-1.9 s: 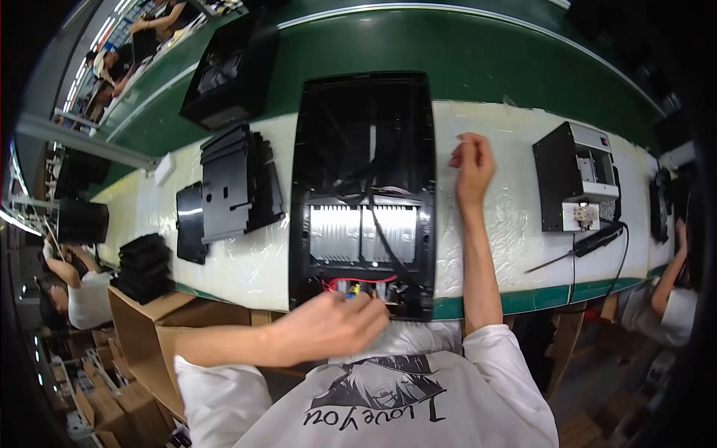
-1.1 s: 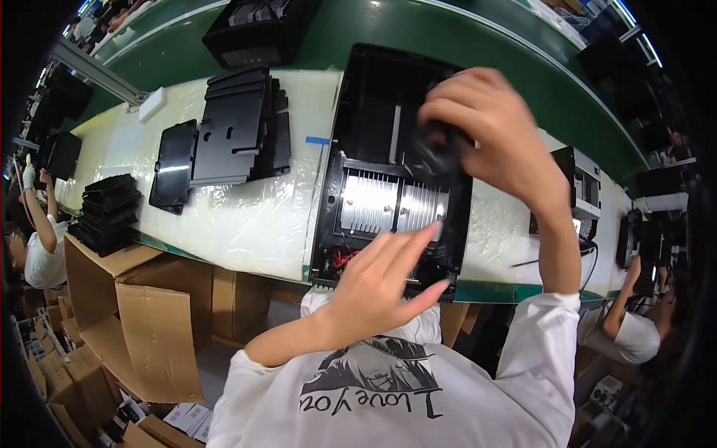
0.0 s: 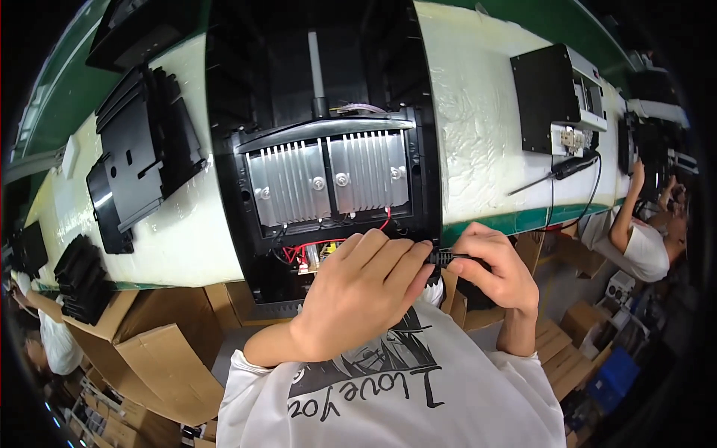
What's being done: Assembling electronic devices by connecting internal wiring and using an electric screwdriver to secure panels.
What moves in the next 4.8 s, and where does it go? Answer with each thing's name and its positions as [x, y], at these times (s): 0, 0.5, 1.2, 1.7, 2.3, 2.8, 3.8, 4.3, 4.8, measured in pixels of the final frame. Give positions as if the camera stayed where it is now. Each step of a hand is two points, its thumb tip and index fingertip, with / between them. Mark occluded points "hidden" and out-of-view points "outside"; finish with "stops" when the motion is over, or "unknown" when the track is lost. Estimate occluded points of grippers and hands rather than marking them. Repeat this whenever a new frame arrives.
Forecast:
black device housing with heat sinks: [325, 129] [325, 129] [325, 129] [325, 129] [325, 129] [325, 129] [392, 128] [389, 123] [368, 148]
bundled black power cord: [465, 255] [463, 247] [463, 235] [461, 232] [451, 241] hidden hidden hidden hidden
black plastic divider panel: [130, 151] [130, 151] [130, 151] [130, 151] [130, 151] [130, 151] [130, 151] [129, 148] [396, 126]
left hand: [415, 268]/[425, 247] [413, 267]/[420, 243] [418, 266]/[417, 242] [405, 269]/[419, 250] [407, 263]/[412, 251] [248, 254]/[249, 253] [276, 190]/[207, 134] [156, 131]/[108, 137] [277, 177]/[263, 106]
right hand: [449, 270]/[456, 266] [444, 271]/[455, 255] [446, 265]/[448, 258] [445, 266]/[449, 261] [437, 262]/[434, 251] [428, 269]/[426, 194] [479, 230]/[481, 198] [495, 224]/[490, 188] [451, 223]/[446, 173]

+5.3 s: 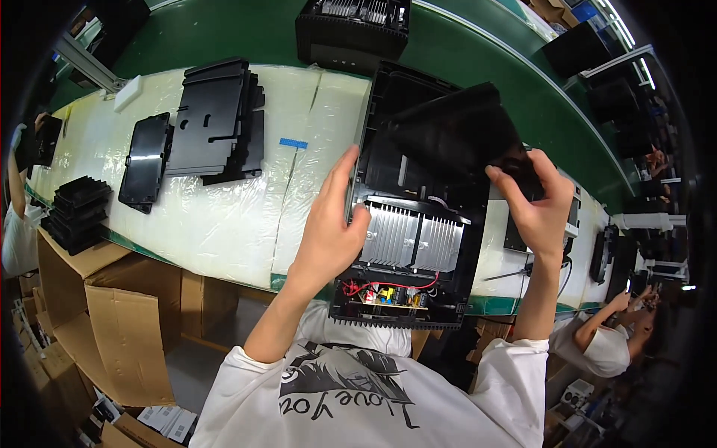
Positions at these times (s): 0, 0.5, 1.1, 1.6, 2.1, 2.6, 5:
black plastic divider panel: [454, 137] [425, 160] [410, 177] [415, 184] [439, 184] stops
black electric screwdriver: [549, 267] [549, 267] [549, 267] [549, 267] [549, 267] [566, 283] [592, 417]
left hand: [357, 204]/[356, 148] [355, 208]/[359, 151] [354, 213]/[360, 153] [354, 212]/[368, 156] [346, 216]/[358, 157] [349, 228]/[348, 162] [354, 235]/[356, 171]
right hand: [497, 173]/[509, 166] [477, 186]/[483, 172] [462, 196]/[450, 175] [451, 201]/[438, 182] [558, 261]/[550, 278] [572, 280]/[571, 284] unknown

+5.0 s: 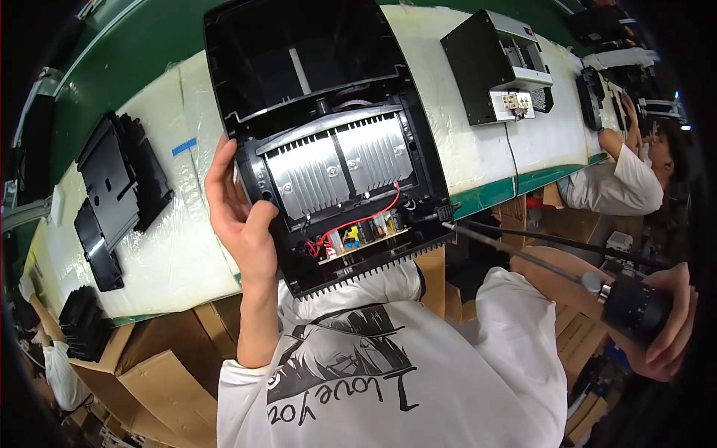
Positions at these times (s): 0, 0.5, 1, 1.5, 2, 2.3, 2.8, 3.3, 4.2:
black electric screwdriver: [644, 311] [584, 294] [561, 292] [556, 288] [573, 301] [597, 313] [619, 319] [646, 325] [628, 350]
left hand: [265, 206]/[231, 143] [268, 207]/[232, 143] [265, 208]/[229, 143] [261, 210]/[225, 146] [261, 211]/[224, 149] [263, 204]/[224, 147] [385, 270]/[387, 231] [382, 263]/[392, 236] [409, 280]/[409, 259]

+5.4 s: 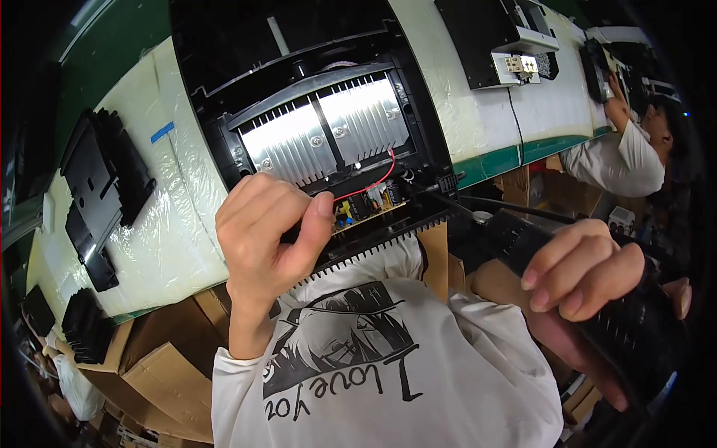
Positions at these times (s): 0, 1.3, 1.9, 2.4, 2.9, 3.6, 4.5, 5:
black device housing with heat sinks: [311, 90] [311, 90] [305, 90] [306, 95] [316, 85] [323, 84] [332, 85] [330, 84]
black electric screwdriver: [577, 286] [578, 267] [658, 278] [649, 161] [611, 31] hidden [438, 401] [400, 377]
left hand: [322, 197]/[307, 216] [296, 196]/[301, 219] [244, 197]/[231, 172] [256, 213]/[194, 139] [272, 205]/[222, 134] [274, 199]/[249, 145] [278, 193]/[258, 145] [278, 194]/[260, 148]
right hand: [580, 331]/[578, 300] [590, 397]/[668, 237] unknown

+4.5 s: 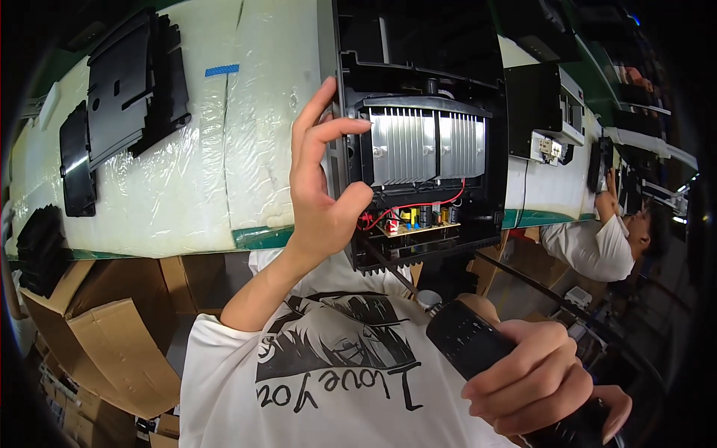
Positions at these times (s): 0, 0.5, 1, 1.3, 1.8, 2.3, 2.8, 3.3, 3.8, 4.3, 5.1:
black device housing with heat sinks: [420, 106] [419, 104] [418, 103] [409, 101] [417, 101] [390, 101] [372, 98] [416, 142] [368, 119] [387, 113] [396, 110]
black plastic divider panel: [423, 71] [423, 71] [423, 71] [423, 71] [423, 71] [408, 63] [390, 95] [429, 139] [368, 122] [395, 117] [408, 122]
black electric screwdriver: [510, 375] [488, 356] [454, 355] [447, 349] [446, 338] [629, 310] [543, 224] [539, 223] [512, 233] [569, 220] [629, 250]
left hand: [353, 180]/[364, 128] [355, 180]/[365, 131] [363, 177]/[367, 133] [366, 185]/[368, 138] [365, 173]/[352, 112] [280, 119]/[318, 28] [299, 3]/[386, 4] [468, 42]/[485, 73] [478, 40]/[498, 50] [416, 275]/[435, 167] [390, 285]/[397, 199]
right hand: [503, 434]/[507, 418] [498, 414]/[483, 394] [580, 388]/[445, 403] [571, 381]/[435, 394] [516, 428]/[462, 384] [657, 344]/[671, 291] [528, 215]/[552, 199] [515, 217]/[539, 196] [473, 243]/[493, 211] [596, 239]/[581, 181] [635, 310]/[657, 259]

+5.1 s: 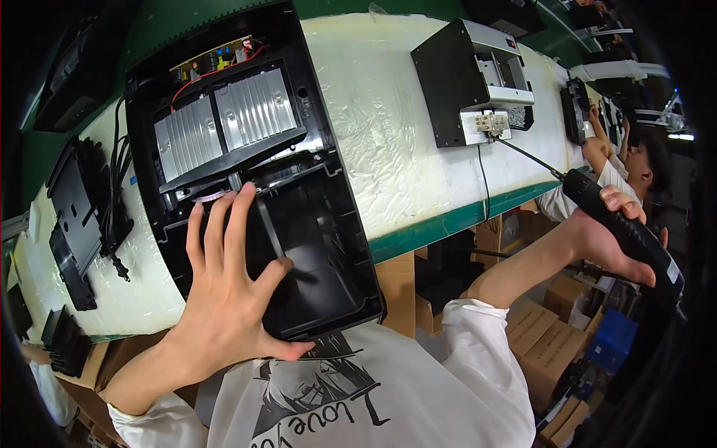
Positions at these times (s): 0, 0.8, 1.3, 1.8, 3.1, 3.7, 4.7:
black device housing with heat sinks: [249, 179] [243, 182] [241, 197] [252, 206] [268, 219] [275, 213] [253, 199]
black plastic divider panel: [252, 193] [236, 205] [221, 227] [244, 242] [274, 251] [268, 245] [259, 232]
black electric screwdriver: [622, 224] [599, 56] [633, 147] [638, 263] [417, 247] [435, 253] [629, 214]
left hand: [299, 341]/[276, 266] [302, 338]/[261, 291] [309, 342]/[272, 306] [321, 359]/[284, 326] [335, 362]/[291, 331] [330, 356]/[294, 329] [319, 358]/[285, 322]
right hand: [639, 303]/[662, 227] [631, 42]/[595, 18] unknown

